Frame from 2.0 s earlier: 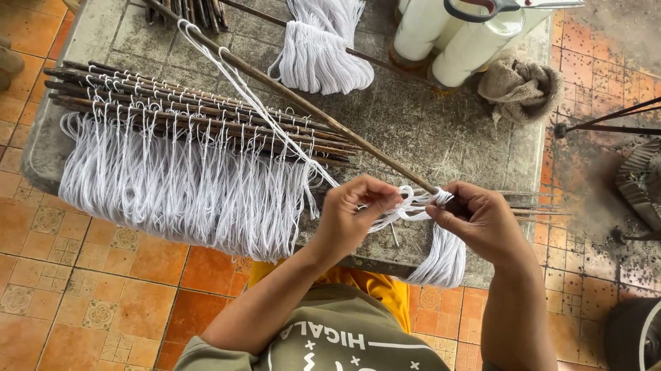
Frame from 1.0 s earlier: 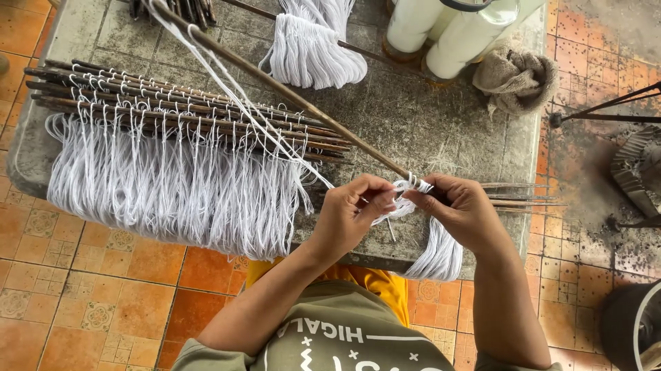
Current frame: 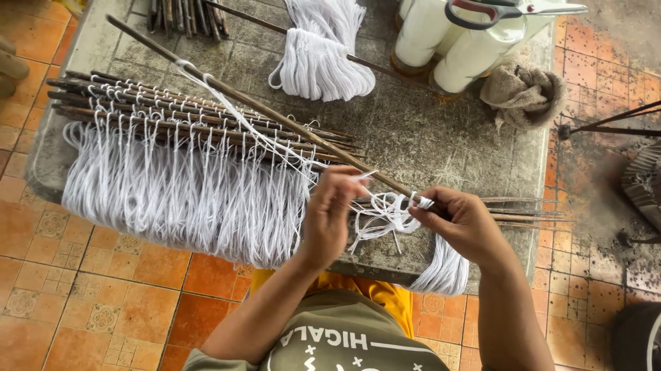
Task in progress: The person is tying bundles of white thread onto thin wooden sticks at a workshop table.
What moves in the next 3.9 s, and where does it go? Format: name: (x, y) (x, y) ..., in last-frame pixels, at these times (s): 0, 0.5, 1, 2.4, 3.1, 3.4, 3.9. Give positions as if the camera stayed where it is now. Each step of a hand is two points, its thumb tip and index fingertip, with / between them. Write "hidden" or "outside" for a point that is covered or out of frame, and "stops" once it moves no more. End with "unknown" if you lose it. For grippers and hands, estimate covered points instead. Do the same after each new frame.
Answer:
wooden stick with white threads: (277, 116) (298, 135) (256, 111) (288, 152) (362, 114) (392, 97) (372, 155)
left hand: (347, 186)/(364, 192) (217, 143)/(231, 132) (398, 225)/(402, 217) (263, 149)/(275, 139) (170, 172)/(172, 161) (176, 186)/(187, 186) (227, 142)/(237, 136)
right hand: (413, 216)/(412, 210) (423, 224)/(420, 222) (410, 222)/(408, 221) (423, 231)/(424, 224) (476, 222)/(471, 205) (505, 222)/(504, 208) (496, 243)/(492, 233)

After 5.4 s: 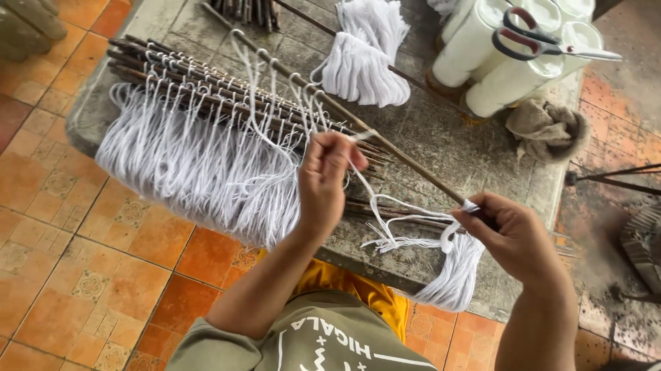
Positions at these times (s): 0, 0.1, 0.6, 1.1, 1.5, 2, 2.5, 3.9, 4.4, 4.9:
wooden stick with white threads: (343, 111) (344, 115) (314, 108) (333, 110) (332, 106) (320, 103) (325, 105) (307, 108) (323, 117) (307, 105)
left hand: (347, 151)/(354, 153) (317, 134)/(323, 135) (422, 215)/(424, 183) (328, 146)/(340, 140) (374, 178)/(368, 164) (377, 178)/(386, 181) (337, 155)/(333, 140) (427, 215)/(426, 213) (329, 160)/(337, 159) (411, 202)/(413, 196)
right hand: (457, 223)/(455, 223) (459, 224)/(458, 224) (448, 220)/(445, 215) (455, 227)/(454, 218) (451, 219)/(447, 212) (449, 219)/(447, 216) (449, 219)/(448, 217) (438, 221)/(434, 211) (439, 219)/(438, 211) (441, 221)/(438, 204)

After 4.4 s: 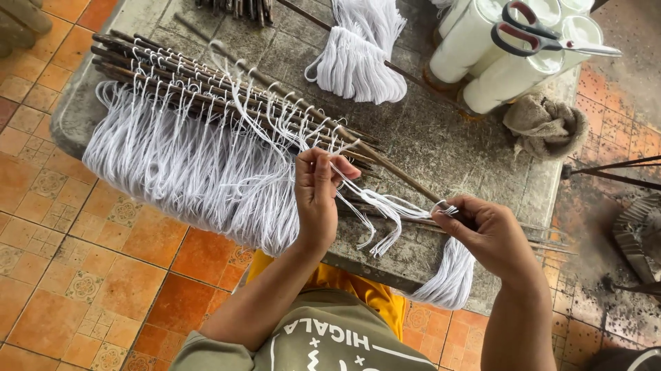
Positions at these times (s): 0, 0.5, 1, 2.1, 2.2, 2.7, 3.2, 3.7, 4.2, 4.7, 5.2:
wooden stick with white threads: (315, 115) (298, 103) (307, 100) (301, 101) (311, 96) (301, 100) (302, 100) (302, 100) (333, 75) (384, 61) (316, 111)
left hand: (321, 162)/(330, 160) (407, 204)/(409, 197) (354, 184)/(365, 184) (410, 200)/(417, 193) (378, 181)/(389, 176) (426, 216)/(427, 198) (397, 194)/(399, 194) (424, 215)/(414, 196) (408, 218)/(400, 219) (352, 310)/(350, 298) (440, 235)/(442, 168)
right hand: (435, 220)/(434, 212) (437, 222)/(433, 204) (456, 224)/(449, 201) (457, 219)/(459, 204) (457, 217)/(458, 204) (451, 221)/(452, 206) (448, 216)/(448, 210) (444, 217)/(446, 209) (511, 211)/(505, 202) (612, 164)/(596, 160) (518, 188)/(503, 181)

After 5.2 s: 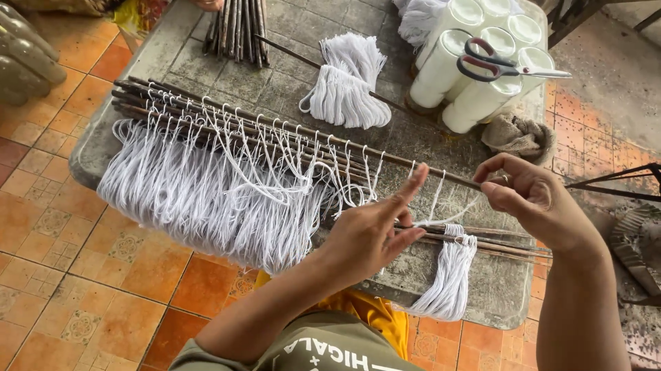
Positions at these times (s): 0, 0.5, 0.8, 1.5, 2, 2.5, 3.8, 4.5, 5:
wooden stick with white threads: (310, 134) (293, 147) (292, 147) (289, 152) (301, 156) (303, 159) (302, 160) (304, 156) (307, 157)
left hand: (423, 235)/(415, 173) (405, 227)/(388, 169) (390, 223)/(370, 170) (359, 216)/(329, 167) (316, 202)/(281, 163) (293, 189)/(252, 156) (273, 187)/(253, 158) (319, 199)/(308, 166) (370, 220)/(363, 180)
right hand: (484, 189)/(473, 185) (461, 195)/(450, 189) (452, 194)/(444, 189) (453, 197)/(443, 192) (461, 202)/(449, 196) (467, 205)/(454, 200) (470, 205)/(459, 201) (474, 207)/(462, 203) (474, 211)/(463, 206)

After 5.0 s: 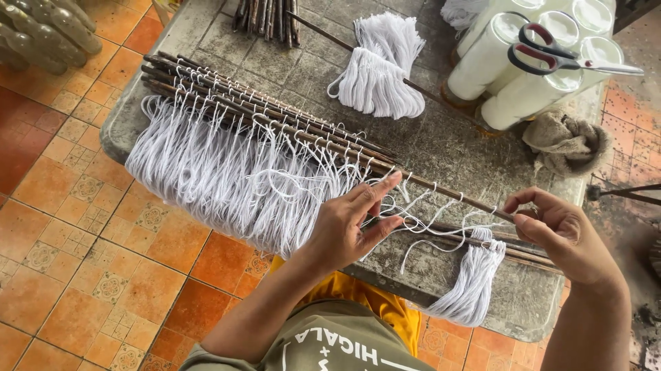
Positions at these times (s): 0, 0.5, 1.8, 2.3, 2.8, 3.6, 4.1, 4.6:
wooden stick with white threads: (336, 147) (326, 182) (246, 108) (249, 103) hidden hidden hidden hidden
wooden stick with white thread bundle: hidden hidden (469, 237) (469, 237) (469, 237) (495, 237) (443, 148) (480, 70)
left hand: (398, 221)/(396, 178) (357, 205)/(360, 192) (267, 117)/(279, 110) (284, 129)/(291, 99) (435, 234)/(450, 218) (459, 226)/(468, 223) (440, 166)/(399, 116) (443, 283)/(450, 278)
right hand: (515, 221)/(502, 213) (502, 240)/(486, 225) (445, 268)/(437, 262) (438, 262)/(430, 254) (504, 282)/(498, 277) (563, 271)/(584, 253) (596, 285)/(596, 254) (592, 213)/(593, 203)

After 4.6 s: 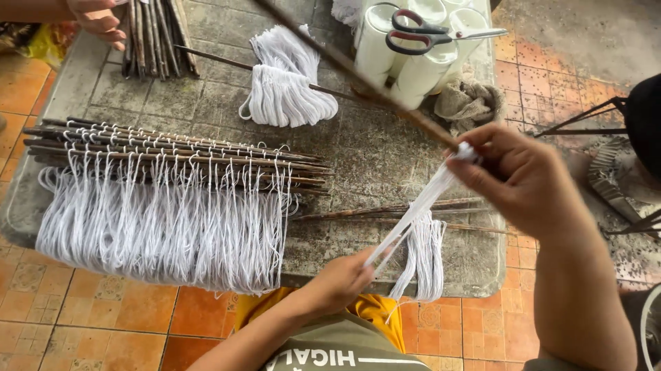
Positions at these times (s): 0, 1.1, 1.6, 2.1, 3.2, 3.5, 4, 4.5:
wooden stick with white thread bundle: (346, 67) (281, 110) (297, 102) (254, 116) (316, 143) (318, 148) (338, 180) (350, 187)
left hand: (374, 273)/(382, 266) (397, 215)/(395, 215) (394, 254)/(382, 198) (301, 181)/(316, 179) (288, 182)/(286, 161) (315, 199)/(311, 183) (211, 176)/(207, 140) (185, 175)/(182, 137)
right hand: (456, 177)/(455, 167) (393, 194)/(399, 202) (406, 195)/(412, 196) (406, 209)/(402, 209) (434, 229)/(431, 223) (437, 236)/(434, 229) (462, 250)/(456, 244) (467, 252)/(464, 248)

